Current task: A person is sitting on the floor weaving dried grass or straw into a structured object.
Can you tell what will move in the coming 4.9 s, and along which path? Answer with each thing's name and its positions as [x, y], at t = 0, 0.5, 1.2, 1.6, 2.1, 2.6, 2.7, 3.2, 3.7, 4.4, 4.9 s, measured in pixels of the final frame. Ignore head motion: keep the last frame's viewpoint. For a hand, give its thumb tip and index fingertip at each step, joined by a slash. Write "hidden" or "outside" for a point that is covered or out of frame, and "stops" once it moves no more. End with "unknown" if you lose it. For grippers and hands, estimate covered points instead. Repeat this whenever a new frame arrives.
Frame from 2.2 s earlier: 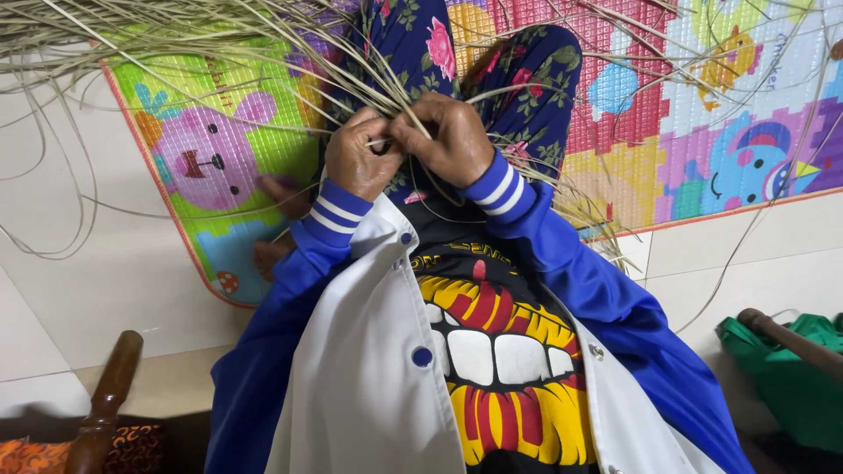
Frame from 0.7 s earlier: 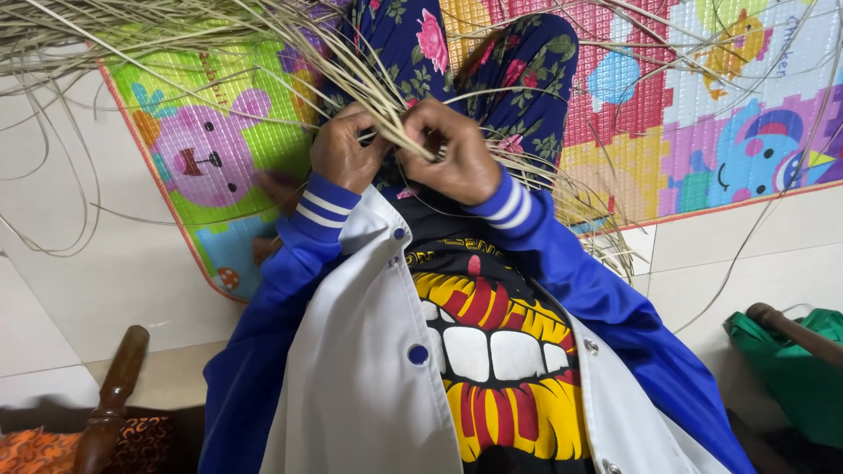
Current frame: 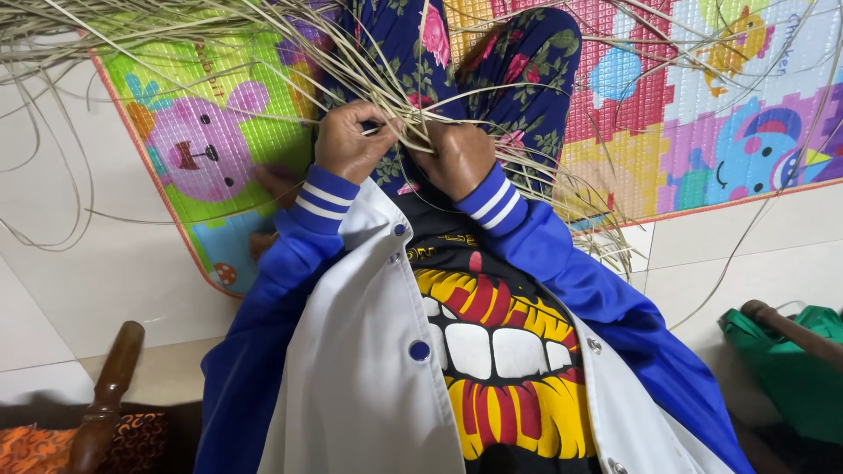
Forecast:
partly woven bunch of dried straw: [407, 122] [404, 120] [403, 118] [400, 123] [396, 121] [393, 128] stops
left hand: [401, 124]/[391, 124] [399, 128]/[389, 132] [401, 129]/[390, 132] [396, 129]/[386, 138] [391, 127]/[378, 137] [383, 121]/[375, 143] [383, 119]/[376, 142] [381, 122]/[373, 133] [393, 132]/[388, 137] [390, 131]/[371, 116] [390, 135]/[370, 146]
right hand: [411, 151]/[424, 144] [423, 124]/[422, 119] [403, 103]/[406, 107] [489, 39]/[487, 56] [475, 64]/[482, 20] [406, 135]/[412, 124] [407, 137]/[413, 124] [499, 213]/[501, 209] [453, 172]/[442, 161] [387, 139]/[400, 133] [344, 138]/[314, 57]

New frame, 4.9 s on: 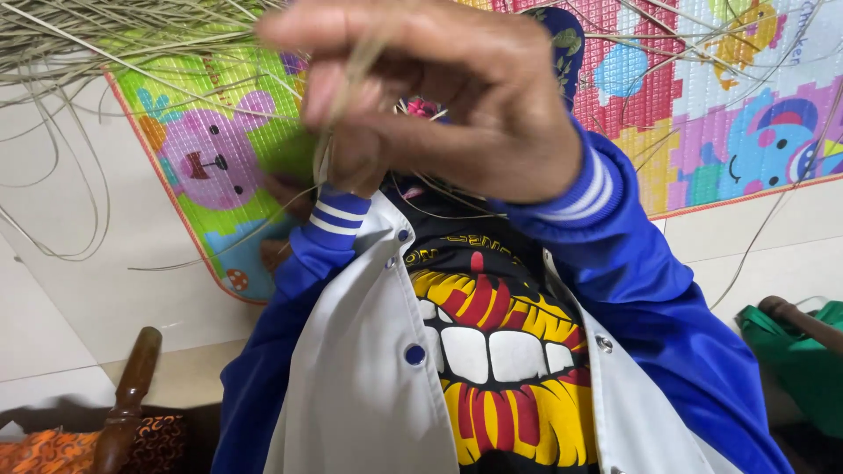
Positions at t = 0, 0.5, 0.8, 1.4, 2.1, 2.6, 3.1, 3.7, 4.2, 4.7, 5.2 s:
partly woven bunch of dried straw: [395, 121] [400, 135] [396, 136] [394, 141] [391, 138] [389, 134] [394, 133] [394, 126] [393, 127] [401, 135] [405, 134]
left hand: [398, 133]/[379, 144] [387, 138]/[360, 127] [382, 124]/[369, 109] [389, 144]/[379, 149] [380, 149]/[371, 162] [378, 143]/[377, 155] [382, 143]/[381, 152] [380, 137]/[385, 145] [391, 139]/[388, 142] [390, 140]/[398, 135] [397, 140]/[394, 131]
right hand: [350, 133]/[320, 51] [415, 127]/[411, 123] [411, 133]/[413, 130] [408, 142]/[408, 136] [405, 138]/[406, 133] [404, 136]/[411, 133] [407, 136]/[412, 131] [407, 132]/[409, 122] [403, 125]/[399, 118] [415, 161]/[417, 164] [426, 155]/[423, 150]

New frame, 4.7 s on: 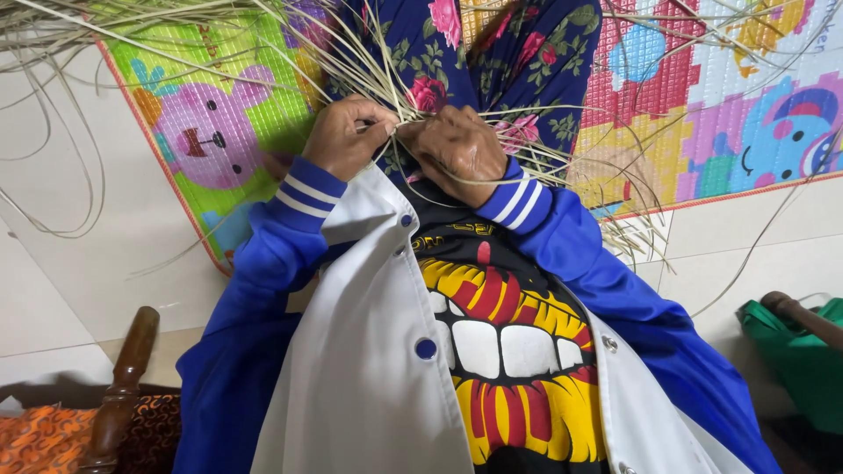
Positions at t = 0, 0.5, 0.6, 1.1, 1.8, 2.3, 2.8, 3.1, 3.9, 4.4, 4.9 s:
left hand: [387, 129]/[396, 123] [394, 128]/[391, 119] [395, 130]/[392, 122] [397, 134]/[394, 129] [398, 135]/[391, 142] [397, 133]/[386, 140] [398, 125]/[389, 124] [398, 126]/[392, 124] [405, 126]/[397, 127] [406, 126]/[397, 125] [411, 133]/[401, 129]
right hand: [412, 152]/[413, 155] [423, 145]/[420, 140] [425, 144]/[423, 139] [402, 153]/[407, 148] [419, 91]/[423, 88] [392, 107]/[397, 108] [412, 151]/[415, 150] [442, 131]/[438, 124] [417, 143]/[414, 143] [414, 149]/[415, 147] [411, 122]/[412, 121]

